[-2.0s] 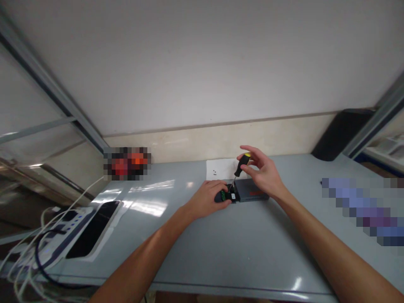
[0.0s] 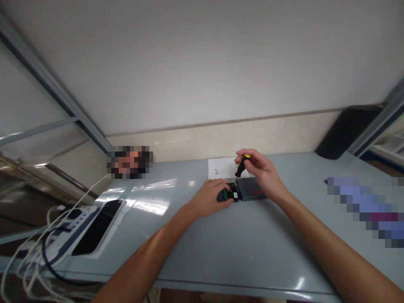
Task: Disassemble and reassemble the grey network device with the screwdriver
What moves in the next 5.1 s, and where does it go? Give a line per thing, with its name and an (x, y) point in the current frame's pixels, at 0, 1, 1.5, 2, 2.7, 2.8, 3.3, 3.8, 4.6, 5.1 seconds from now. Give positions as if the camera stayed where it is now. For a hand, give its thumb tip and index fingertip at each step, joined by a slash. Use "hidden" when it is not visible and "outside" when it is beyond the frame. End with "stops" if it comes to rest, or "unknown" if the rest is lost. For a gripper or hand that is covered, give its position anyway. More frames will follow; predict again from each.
right hand: (241, 161)/(238, 157) (238, 164)/(240, 165) (237, 164)/(239, 164) (240, 161)/(240, 158) (238, 162)/(238, 162) (237, 163)/(239, 162) (260, 148)/(254, 162) (254, 151)/(251, 167) (251, 154)/(249, 168) (247, 156)/(245, 170)

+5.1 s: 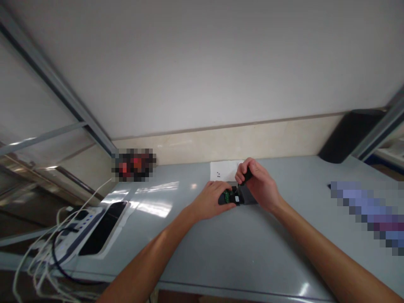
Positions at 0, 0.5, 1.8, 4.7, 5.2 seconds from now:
left hand: (236, 207)/(234, 193) (233, 200)/(234, 194) (223, 180)/(224, 181) (249, 173)/(251, 184) (244, 175)/(246, 185)

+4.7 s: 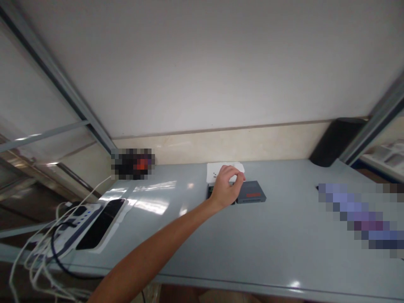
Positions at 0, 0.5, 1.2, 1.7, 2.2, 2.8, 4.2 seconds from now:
black and yellow screwdriver: hidden hidden (244, 161) (241, 165) (233, 174) (229, 176) (215, 173)
left hand: (243, 173)/(245, 183) (238, 175)/(240, 184) (213, 186)/(215, 192) stops

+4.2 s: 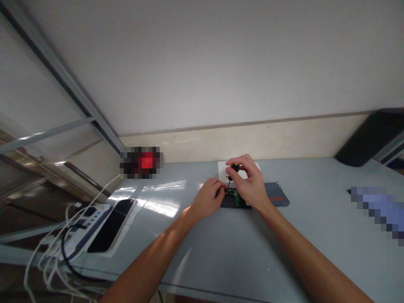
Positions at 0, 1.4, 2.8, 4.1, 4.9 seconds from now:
right hand: (228, 168)/(226, 165) (232, 166)/(226, 159) (240, 162)/(236, 161) (237, 163)/(233, 159) (240, 162)/(238, 159)

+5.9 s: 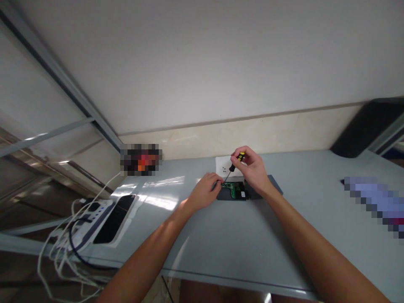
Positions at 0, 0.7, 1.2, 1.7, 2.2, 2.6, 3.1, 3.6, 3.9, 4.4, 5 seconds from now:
right hand: (232, 157)/(235, 158) (232, 157)/(228, 152) (235, 153)/(230, 155) (237, 151)/(232, 154) (231, 158)/(233, 156) (231, 158)/(231, 156) (231, 158)/(234, 157) (234, 156)/(235, 156) (236, 155)/(235, 154) (232, 159)/(232, 154) (231, 158)/(226, 152)

